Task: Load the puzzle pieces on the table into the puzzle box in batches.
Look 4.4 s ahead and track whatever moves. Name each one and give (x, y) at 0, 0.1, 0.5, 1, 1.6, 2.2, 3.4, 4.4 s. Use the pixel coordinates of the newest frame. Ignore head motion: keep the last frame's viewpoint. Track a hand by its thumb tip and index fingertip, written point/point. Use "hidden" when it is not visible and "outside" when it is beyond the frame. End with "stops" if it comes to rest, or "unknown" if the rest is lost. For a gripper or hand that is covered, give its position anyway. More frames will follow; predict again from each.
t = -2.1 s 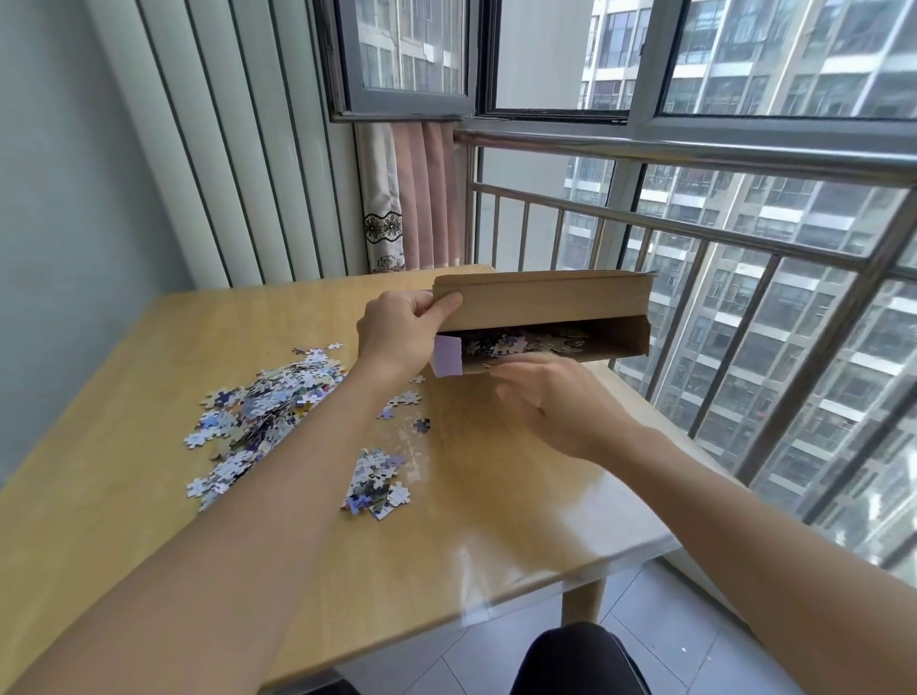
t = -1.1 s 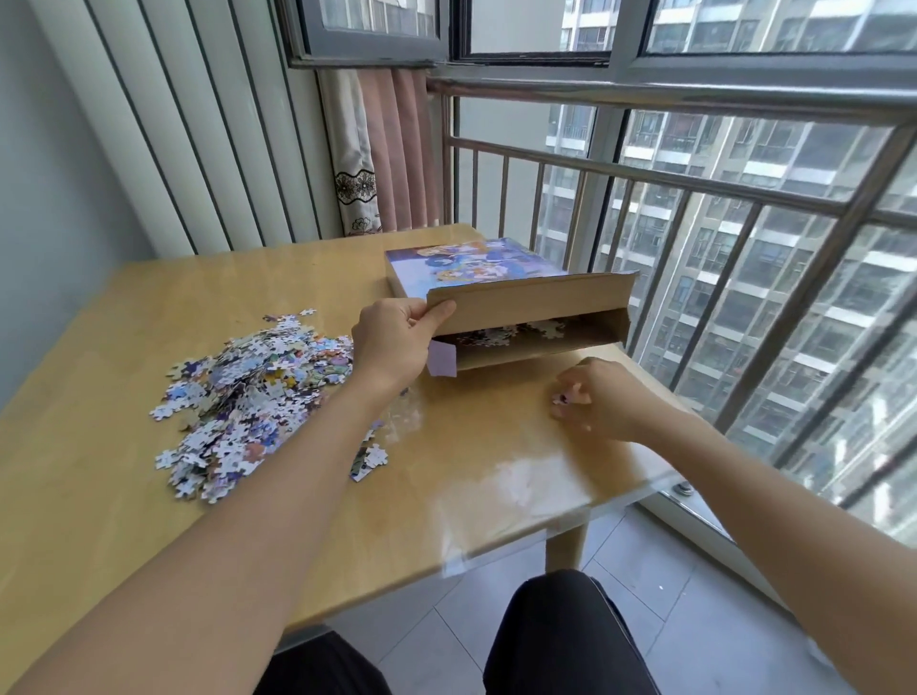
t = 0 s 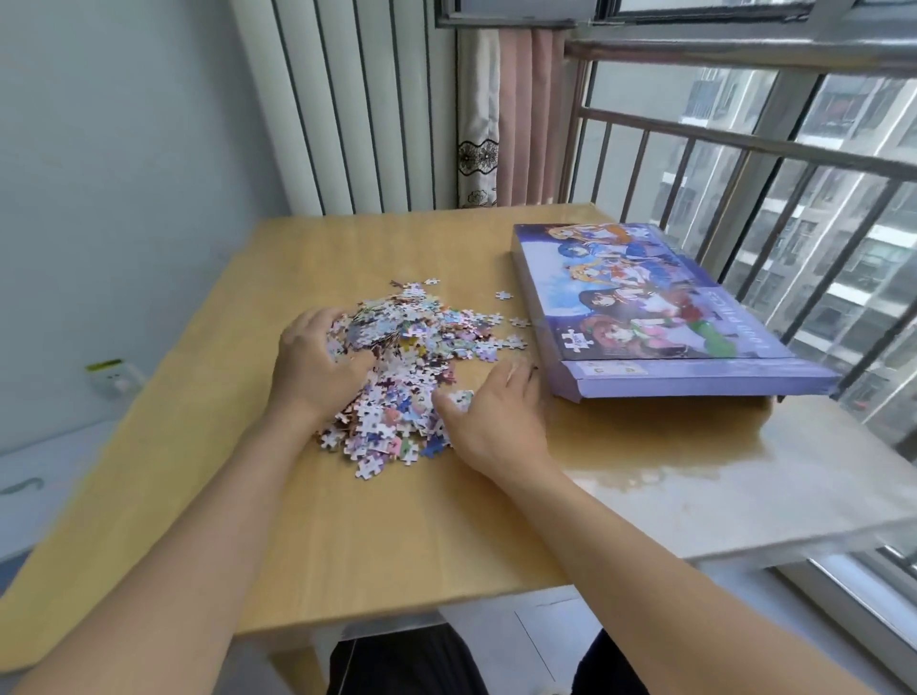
purple jigsaw puzzle box: (645, 304) (645, 304) (645, 304) (645, 304) (645, 304) (645, 304) (641, 286) (672, 263)
pile of loose puzzle pieces: (408, 373) (398, 369) (390, 388) (382, 387) (406, 372) stops
handful of puzzle pieces: hidden hidden hidden (370, 329) (420, 294) (502, 398) (665, 388) (642, 298)
left hand: (366, 350)/(347, 315) (367, 365)/(339, 327) (364, 360)/(358, 324) (352, 355)/(344, 307) (332, 330)/(337, 308) (408, 361)/(415, 326) (613, 312)/(609, 322) (624, 235)/(621, 244)
right hand: (442, 386)/(510, 357) (415, 385)/(468, 362) (412, 350)/(361, 304) (389, 335)/(357, 324) (427, 303)/(439, 288) (499, 400)/(498, 395) (677, 397)/(672, 398) (674, 307)/(688, 283)

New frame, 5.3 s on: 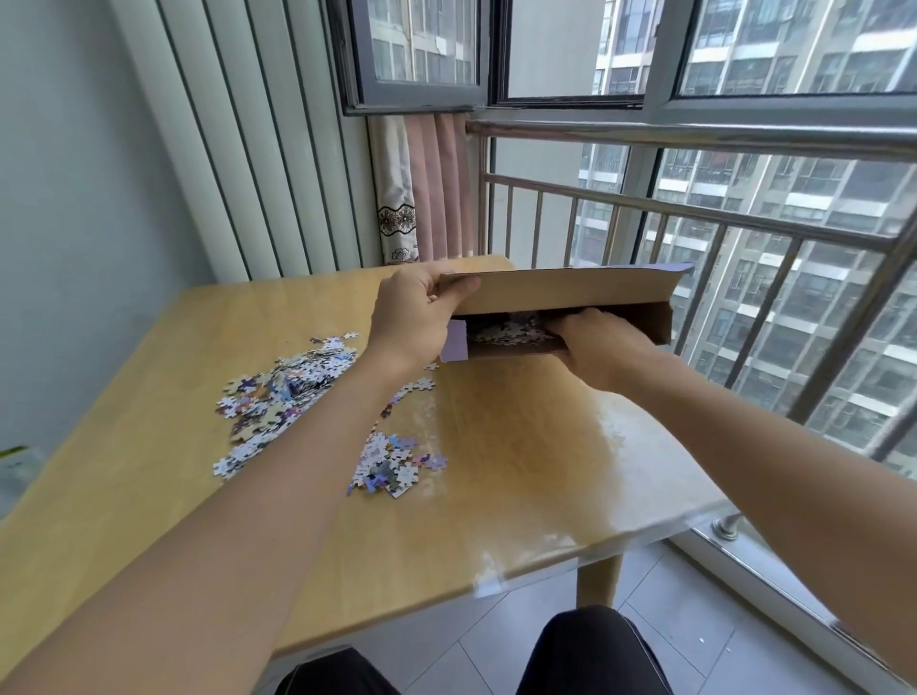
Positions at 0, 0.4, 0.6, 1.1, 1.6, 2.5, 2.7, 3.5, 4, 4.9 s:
purple jigsaw puzzle box: (556, 301) (572, 251) (566, 271) (542, 306) (531, 337) stops
pile of loose puzzle pieces: (301, 406) (301, 406) (301, 406) (301, 406) (301, 406) (319, 433) (319, 435) (297, 441) (292, 456) (306, 448)
left hand: (471, 275)/(475, 270) (458, 266)/(450, 244) (415, 284)/(416, 272) (407, 348)/(414, 342) (389, 385)/(393, 373) (264, 369)/(246, 360) (268, 372)/(261, 361) (255, 365)/(274, 365) (270, 376)/(286, 370) (258, 363)/(296, 368)
right hand: (563, 341)/(544, 334) (556, 299)/(552, 311) (548, 292)/(548, 306) (531, 344)/(523, 323) (491, 427)/(495, 438) (371, 323)/(406, 326) (347, 332)/(368, 357) (263, 386)/(291, 385) (314, 445)/(297, 366) (320, 406)/(302, 376)

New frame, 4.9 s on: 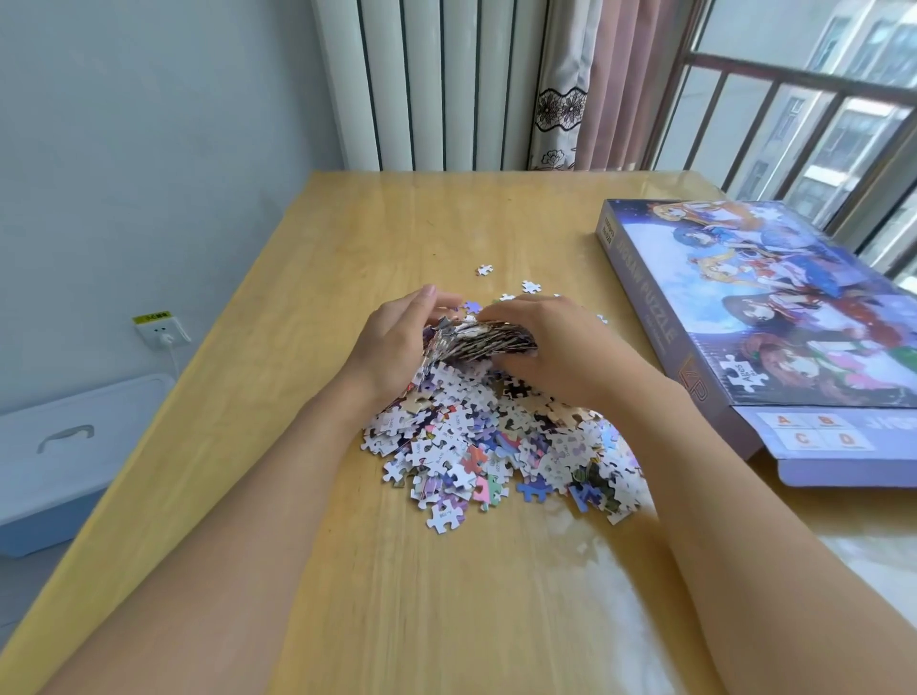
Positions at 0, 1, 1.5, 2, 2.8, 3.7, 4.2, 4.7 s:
purple jigsaw puzzle box: (767, 315) (767, 315) (767, 315) (767, 315) (767, 315) (787, 272) (818, 267) (852, 267)
handful of puzzle pieces: (473, 340) (521, 275) (513, 312) (617, 308) outside outside outside (908, 334)
left hand: (428, 285)/(465, 298) (431, 281)/(461, 295) (473, 314)/(489, 301) (496, 310)/(511, 295) (749, 467)/(690, 413) (804, 276)/(775, 276) (841, 255)/(814, 255) (842, 214)/(822, 250)
right hand: (494, 354)/(473, 309) (506, 312)/(519, 302) (492, 349)/(503, 325) (557, 328)/(580, 330) (802, 383)/(764, 382) (881, 402)/(843, 401) (873, 329)/(865, 300) (884, 336)/(867, 325)

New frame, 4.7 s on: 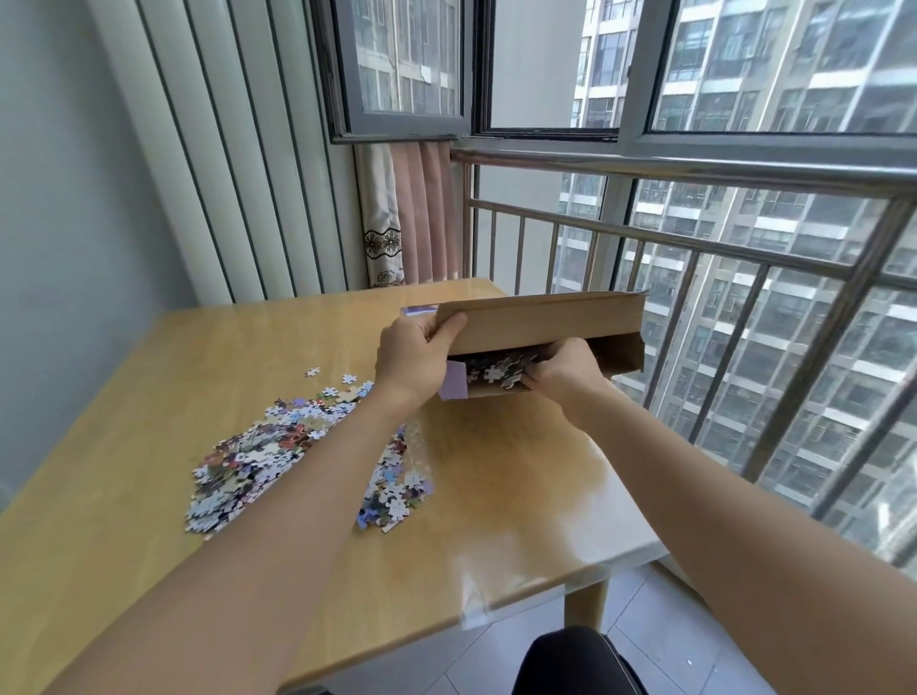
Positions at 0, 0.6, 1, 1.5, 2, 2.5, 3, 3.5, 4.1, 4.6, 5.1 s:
purple jigsaw puzzle box: (533, 332) (539, 331) (526, 334) (529, 291) (496, 345) (500, 360) stops
pile of loose puzzle pieces: (284, 456) (284, 456) (284, 456) (284, 456) (284, 456) (306, 475) (296, 476) (297, 487) (290, 494) (301, 480) (301, 480)
handful of puzzle pieces: hidden hidden hidden hidden hidden hidden hidden (292, 433) (296, 439) (284, 434) (319, 416)
left hand: (458, 312)/(463, 330) (457, 306)/(463, 323) (449, 310)/(452, 316) (427, 269)/(432, 297) (439, 389)/(431, 416) (281, 430)/(252, 411) (282, 442)/(274, 416) (297, 450)/(286, 414) (301, 456)/(278, 396) (303, 448)/(245, 383) (305, 445)/(302, 431)
right hand: (530, 371)/(528, 366) (509, 403)/(507, 379) (536, 386)/(515, 374) (545, 344)/(528, 342) (461, 392)/(445, 398) (311, 456)/(378, 411) (309, 479)/(331, 408) (305, 447)/(311, 421) (287, 442)/(313, 437) (292, 445)/(313, 438) (315, 431)/(319, 415)

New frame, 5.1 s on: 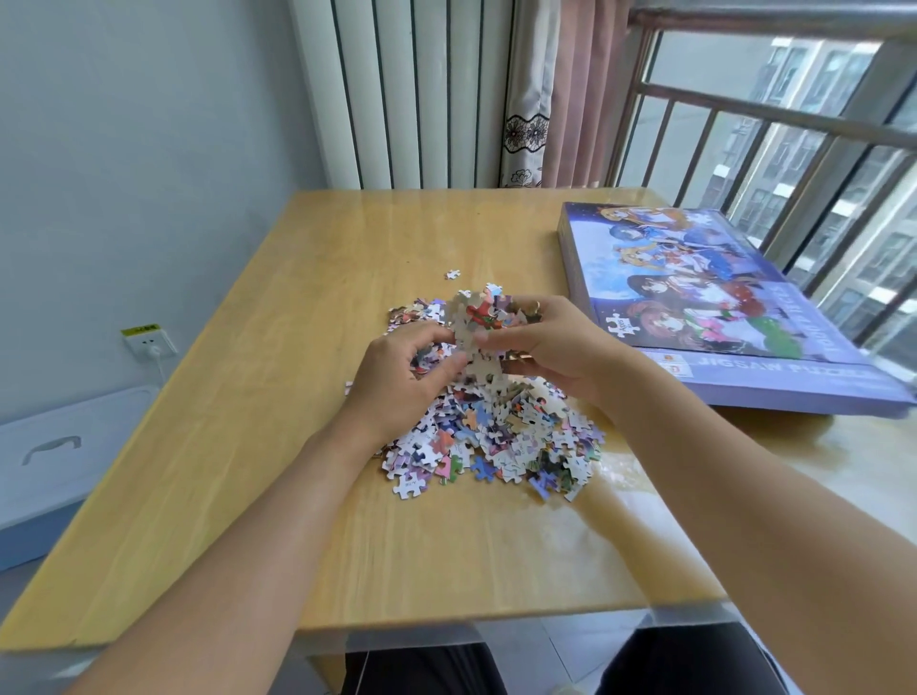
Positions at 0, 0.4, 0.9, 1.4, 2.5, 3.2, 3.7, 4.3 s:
purple jigsaw puzzle box: (691, 294) (691, 294) (691, 294) (691, 294) (696, 268) (722, 268) (733, 268) (718, 275)
handful of puzzle pieces: (480, 327) (478, 322) (522, 334) (531, 317) (768, 306) (738, 330) (708, 315) (686, 339)
left hand: (463, 357)/(457, 340) (458, 349)/(455, 323) (453, 350)/(449, 336) (500, 346)/(498, 326) (664, 306)/(653, 309) (693, 241)/(675, 248) (700, 237)/(680, 250) (675, 265)/(661, 284)
right hand: (476, 344)/(478, 325) (465, 350)/(467, 337) (498, 333)/(499, 333) (527, 310)/(523, 315) (783, 288)/(751, 283) (741, 313)/(751, 308) (795, 282)/(761, 281) (856, 276)/(733, 276)

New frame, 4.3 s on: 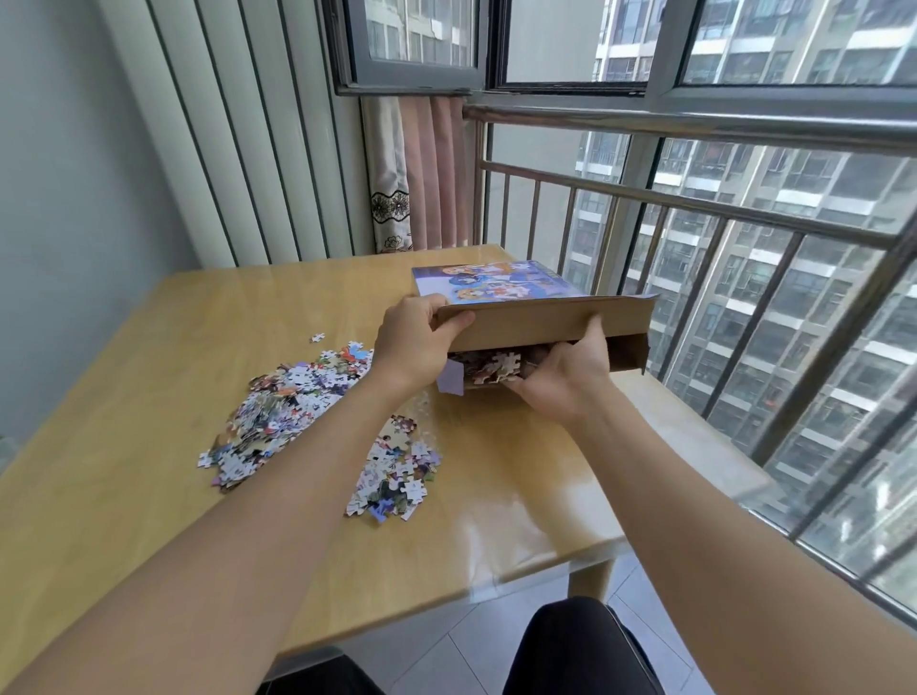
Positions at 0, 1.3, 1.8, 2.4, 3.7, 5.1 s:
pile of loose puzzle pieces: (304, 423) (304, 423) (304, 423) (302, 451) (303, 453) (311, 486)
left hand: (466, 312)/(461, 327) (463, 303)/(460, 305) (463, 335)/(460, 343) (319, 353)/(319, 346) (253, 379)/(267, 366) (228, 363)/(267, 359)
right hand: (590, 305)/(521, 314) (503, 365)/(523, 362) (528, 432)/(548, 429) (370, 462)/(372, 413) (266, 378)/(295, 390) (280, 468)/(247, 388)

